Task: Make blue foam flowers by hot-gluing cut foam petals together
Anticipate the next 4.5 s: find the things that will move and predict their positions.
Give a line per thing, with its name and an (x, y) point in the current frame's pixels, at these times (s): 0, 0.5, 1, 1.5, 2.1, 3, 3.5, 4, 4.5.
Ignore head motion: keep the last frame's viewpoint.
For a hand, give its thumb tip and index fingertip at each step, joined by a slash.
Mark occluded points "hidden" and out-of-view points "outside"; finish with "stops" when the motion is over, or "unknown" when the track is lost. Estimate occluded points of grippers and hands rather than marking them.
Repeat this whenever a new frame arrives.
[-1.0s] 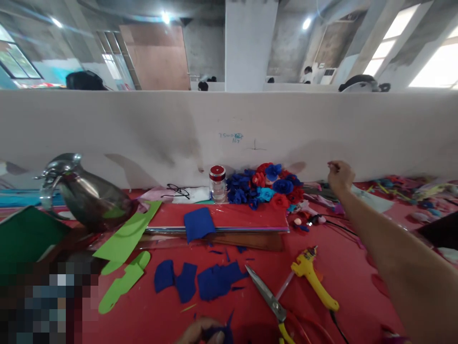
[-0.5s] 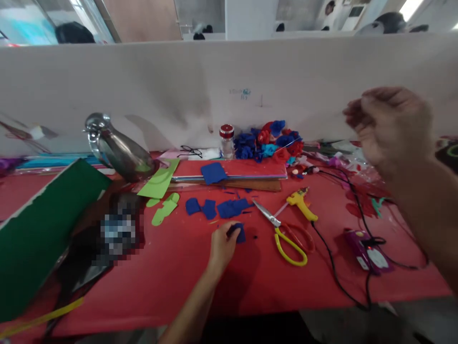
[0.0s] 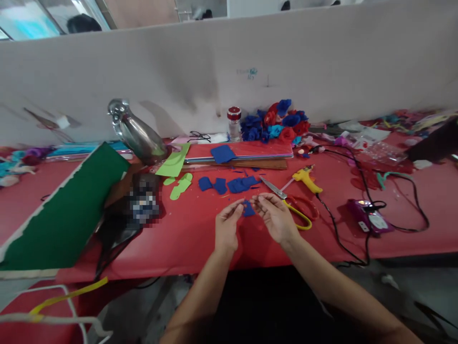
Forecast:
scissors with yellow and red handles: (283, 196) (283, 196) (284, 197) (287, 198) (255, 194) (250, 199) (234, 222) (232, 219) (231, 217)
thin wire stem: (238, 203) (220, 215) (205, 213) (199, 213) (211, 211) (187, 211) (199, 205) stops
left hand: (245, 206)/(244, 200) (239, 207)/(235, 208) (225, 202)/(222, 206) (220, 201)/(216, 205) (233, 203)/(231, 205) (206, 199)/(203, 202) (212, 199)/(209, 202) (211, 200)/(210, 202) (208, 202)/(208, 202)
right hand: (260, 198)/(263, 198) (250, 202)/(251, 202) (293, 210)/(289, 201) (285, 214)/(287, 202) (236, 196)/(245, 187) (240, 200)/(242, 203) (227, 229)/(226, 225) (227, 218)/(224, 227) (224, 213)/(226, 228)

